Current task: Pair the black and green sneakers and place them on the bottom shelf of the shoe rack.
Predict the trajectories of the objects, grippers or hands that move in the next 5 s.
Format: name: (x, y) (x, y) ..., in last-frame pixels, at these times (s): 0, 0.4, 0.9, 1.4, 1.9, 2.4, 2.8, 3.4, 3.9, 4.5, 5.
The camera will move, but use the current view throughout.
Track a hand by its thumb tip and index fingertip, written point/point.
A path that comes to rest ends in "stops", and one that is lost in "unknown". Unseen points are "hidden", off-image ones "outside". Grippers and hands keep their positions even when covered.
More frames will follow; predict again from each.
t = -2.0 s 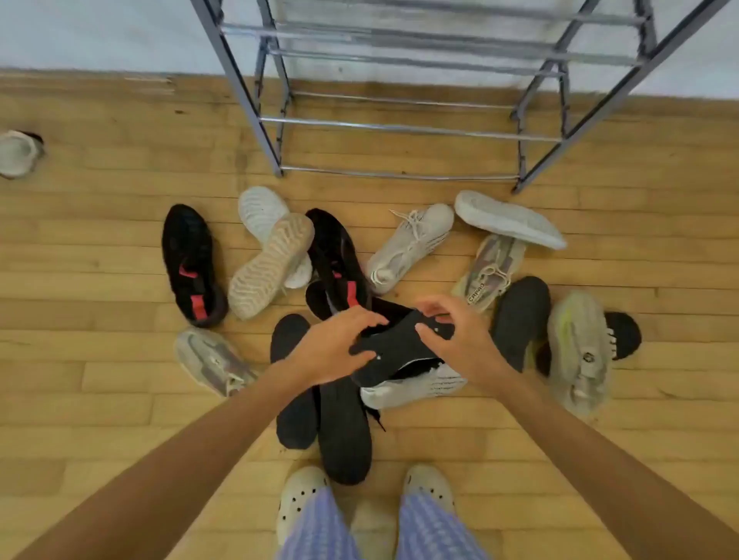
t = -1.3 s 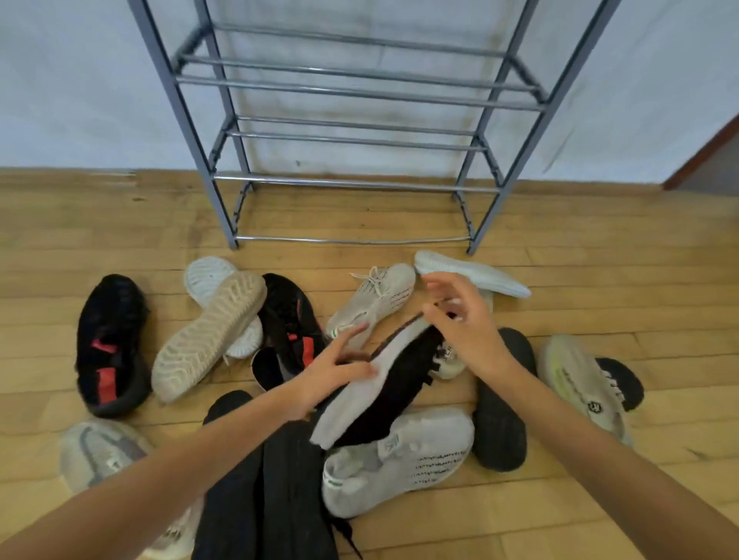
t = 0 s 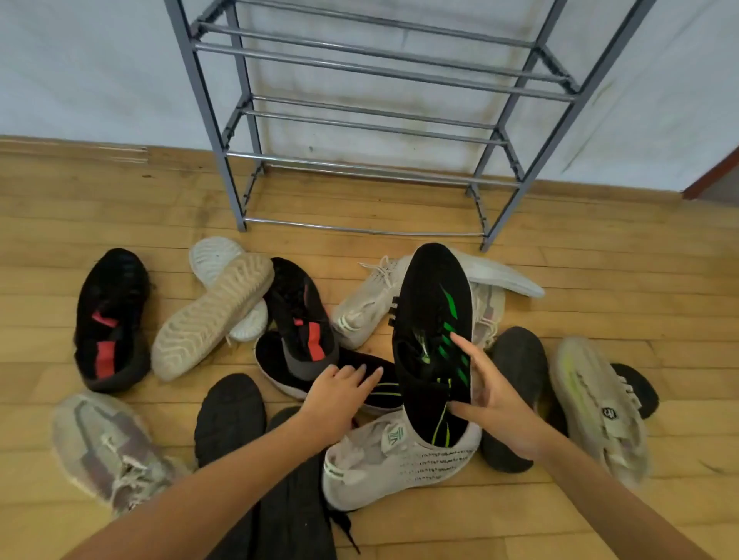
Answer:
black and green sneaker: (433, 344) (427, 347) (455, 366) (429, 406) (454, 423) (435, 405) (433, 404) (403, 253) (356, 236) (335, 187) (334, 193)
black and green sneaker: (323, 372) (325, 375) (351, 397) (363, 459) (409, 404) (381, 396) (377, 412) (340, 260) (301, 237) (295, 188) (296, 187)
left hand: (357, 406)/(381, 359) (355, 406)/(386, 349) (350, 416)/(381, 361) (344, 496)/(412, 469) (386, 432)/(447, 429) (356, 413)/(364, 341) (369, 432)/(362, 347) (323, 282)/(320, 211) (286, 253)/(284, 207) (291, 200)/(286, 185) (295, 201)/(284, 179)
right hand: (446, 409)/(446, 339) (439, 407)/(441, 340) (462, 428)/(469, 355) (444, 457)/(437, 386) (432, 381)/(436, 324) (420, 372)/(419, 327) (435, 440)/(430, 387) (404, 284)/(430, 229) (358, 256)/(378, 213) (335, 204)/(352, 179) (338, 208)/(348, 190)

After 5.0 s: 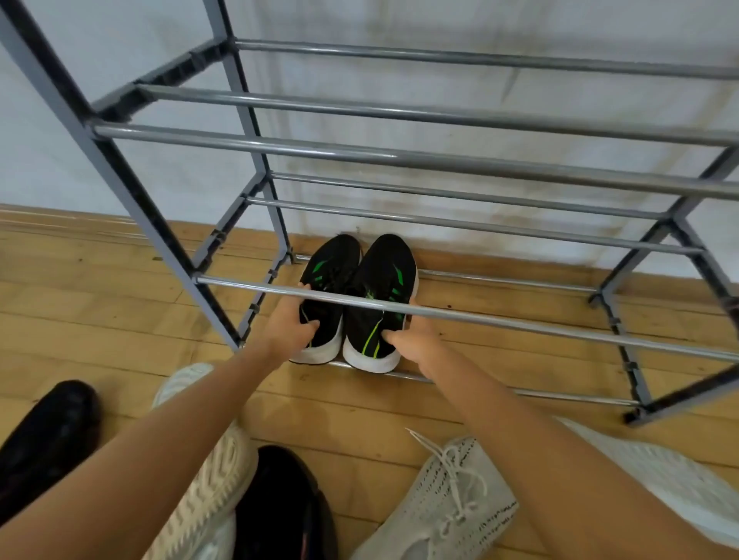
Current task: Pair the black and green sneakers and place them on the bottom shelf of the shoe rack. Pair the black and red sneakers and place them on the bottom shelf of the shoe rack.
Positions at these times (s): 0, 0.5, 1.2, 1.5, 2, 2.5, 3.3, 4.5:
black and red sneaker: (283, 508) (283, 508) outside outside (259, 489) (62, 463) (72, 464) (526, 366)
black and red sneaker: (48, 445) (48, 445) (48, 445) (48, 445) (48, 445) (48, 445) (38, 507) (440, 352)
left hand: (318, 321)/(308, 283) (306, 499)/(313, 430) outside outside/(97, 458) outside/(202, 422) outside outside (437, 385)/(429, 299)
right hand: (382, 331)/(401, 299) (384, 489)/(384, 429) outside/(293, 554) (322, 557)/(347, 469) outside/(297, 424) (76, 535)/(92, 393) (77, 510)/(93, 389) (539, 406)/(545, 333)

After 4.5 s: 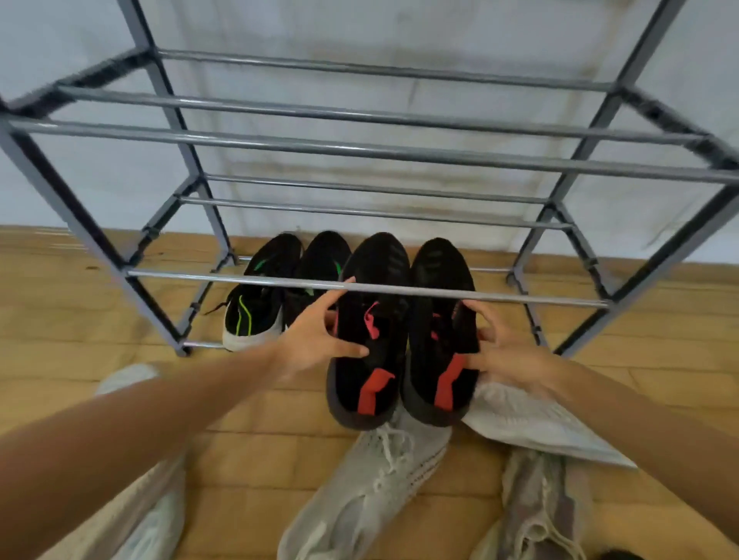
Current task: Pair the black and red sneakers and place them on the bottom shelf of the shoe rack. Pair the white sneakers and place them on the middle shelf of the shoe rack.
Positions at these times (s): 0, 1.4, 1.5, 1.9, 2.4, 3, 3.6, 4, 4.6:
black and red sneaker: (440, 333) (465, 299) stops
black and red sneaker: (369, 330) (408, 298) stops
white knit sneaker with green heel stripe: (364, 491) (371, 487) (365, 488) (267, 451) (191, 450) (392, 442) (359, 428) (265, 467) (264, 505)
white sneaker with black heel lettering: (543, 424) (543, 424) (543, 424) (543, 424) (543, 424) (548, 424) (487, 529) (363, 478) (354, 494)
left hand: (363, 356)/(355, 282) (347, 541)/(347, 456) (335, 537)/(351, 454) (230, 537)/(235, 388) (176, 536)/(150, 405) (376, 509)/(385, 387) (343, 499)/(351, 379) (246, 544)/(259, 412) outside/(262, 442)
right hand: (450, 365)/(456, 304) (342, 537)/(393, 463) (345, 539)/(391, 461) (272, 526)/(283, 417) (376, 436)/(382, 388) (506, 390)/(500, 414) (477, 544)/(487, 559) (339, 507)/(366, 459) (358, 536)/(361, 452)

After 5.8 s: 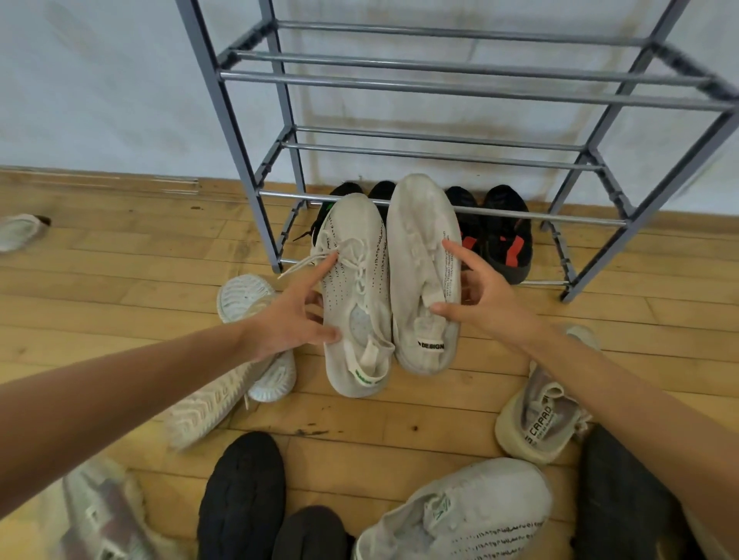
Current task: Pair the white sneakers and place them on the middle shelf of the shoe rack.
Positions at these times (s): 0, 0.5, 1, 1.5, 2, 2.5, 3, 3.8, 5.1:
white knit sneaker with green heel stripe: (354, 294) (357, 360) (355, 377) (340, 387) (340, 391) (338, 405) stops
white sneaker with black heel lettering: (424, 275) (417, 344) (414, 373) stops
beige sneaker with yellow-green streak: (219, 387) (219, 387) (219, 387) (234, 368) (224, 266) (319, 288) (308, 297) (180, 384) (180, 383)
white sneaker with black heel lettering: (254, 329) (254, 329) (254, 329) (254, 329) (254, 329) (254, 329) (254, 329) (254, 329) (263, 278)
left hand: (340, 339)/(340, 254) (345, 399)/(349, 322) (344, 406)/(347, 334) (321, 412)/(315, 389) (332, 410)/(329, 355) (272, 286)/(275, 263) (280, 318)/(266, 262) (164, 397)/(150, 362) (243, 305)/(267, 291)
right hand: (430, 310)/(443, 242) (422, 374)/(430, 316) (407, 337)/(395, 321) (238, 390)/(195, 366) (208, 259)/(215, 241) (308, 269)/(311, 263) (305, 278)/(304, 281) (193, 386)/(193, 370) (293, 323)/(291, 256)

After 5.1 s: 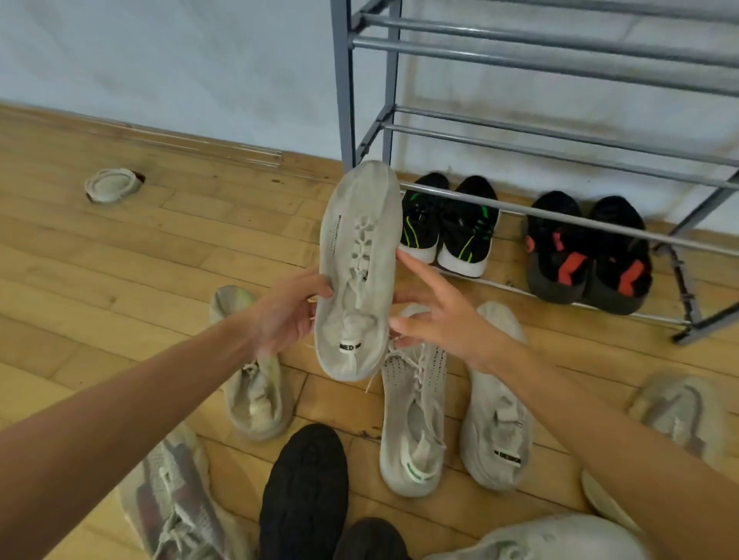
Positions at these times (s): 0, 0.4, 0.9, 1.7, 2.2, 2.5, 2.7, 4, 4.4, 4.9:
white knit sneaker with green heel stripe: (413, 404) (413, 404) (413, 404) (413, 404) (413, 404) (413, 404) (413, 404) (418, 393) (445, 398) (483, 462)
white sneaker with black heel lettering: (497, 398) (497, 398) (500, 393) (530, 355) (563, 257) (536, 229) (520, 164) (484, 151) stops
white sneaker with black heel lettering: (358, 271) (388, 288) (432, 349) (451, 335) (461, 247) (465, 212) (457, 142) (422, 144) stops
white knit sneaker with green heel stripe: (543, 542) (543, 542) (543, 542) (543, 542) (543, 542) (543, 542) (543, 542) (543, 542) (543, 542) outside
left hand: (336, 298)/(357, 284) (365, 315)/(369, 278) (407, 369)/(417, 336) (424, 348)/(433, 315) (431, 268)/(437, 205) (435, 219)/(446, 164) (431, 132)/(443, 95) (424, 412)/(403, 352) (429, 427)/(437, 357) (450, 467)/(500, 413)
right hand: (386, 325)/(391, 251) (421, 340)/(419, 264) (507, 391)/(508, 345) (543, 392)/(554, 317) (577, 302)/(593, 205) (554, 261)/(556, 186) (538, 182)/(540, 127) (433, 418)/(435, 380) (477, 443)/(473, 392) outside

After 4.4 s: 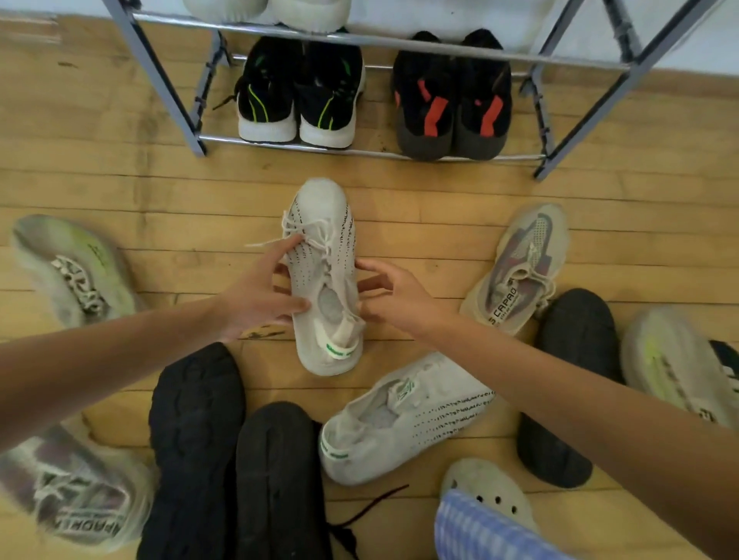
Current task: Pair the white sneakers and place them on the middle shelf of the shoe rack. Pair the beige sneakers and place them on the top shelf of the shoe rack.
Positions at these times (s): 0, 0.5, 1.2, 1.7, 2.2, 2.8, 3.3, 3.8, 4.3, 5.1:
white knit sneaker with green heel stripe: (322, 277) (368, 329) (346, 314) (307, 65) (399, 42) outside outside outside outside hidden
white knit sneaker with green heel stripe: (406, 416) (412, 411) (418, 429) (435, 122) (505, 93) outside outside outside outside hidden
beige and grey sneaker with lettered strap: (518, 271) (518, 271) (518, 271) (518, 271) (518, 271) (518, 271) (518, 271) (512, 262) (297, 226) (192, 358)
left hand: (310, 308)/(308, 238) (337, 338)/(376, 276) (321, 337)/(352, 263) (294, 159)/outside (364, 84)/outside outside (375, 154)/(386, 121) (250, 305)/(277, 282) (200, 322)/(179, 238) (16, 467)/outside
right hand: (358, 310)/(352, 264) (403, 474)/(408, 409) (424, 479)/(449, 395) (445, 194)/(476, 42) (527, 142)/(527, 21) (542, 7)/outside (525, 283)/(531, 252) (487, 289)/(507, 244) (254, 302)/(222, 182) (111, 423)/(28, 355)

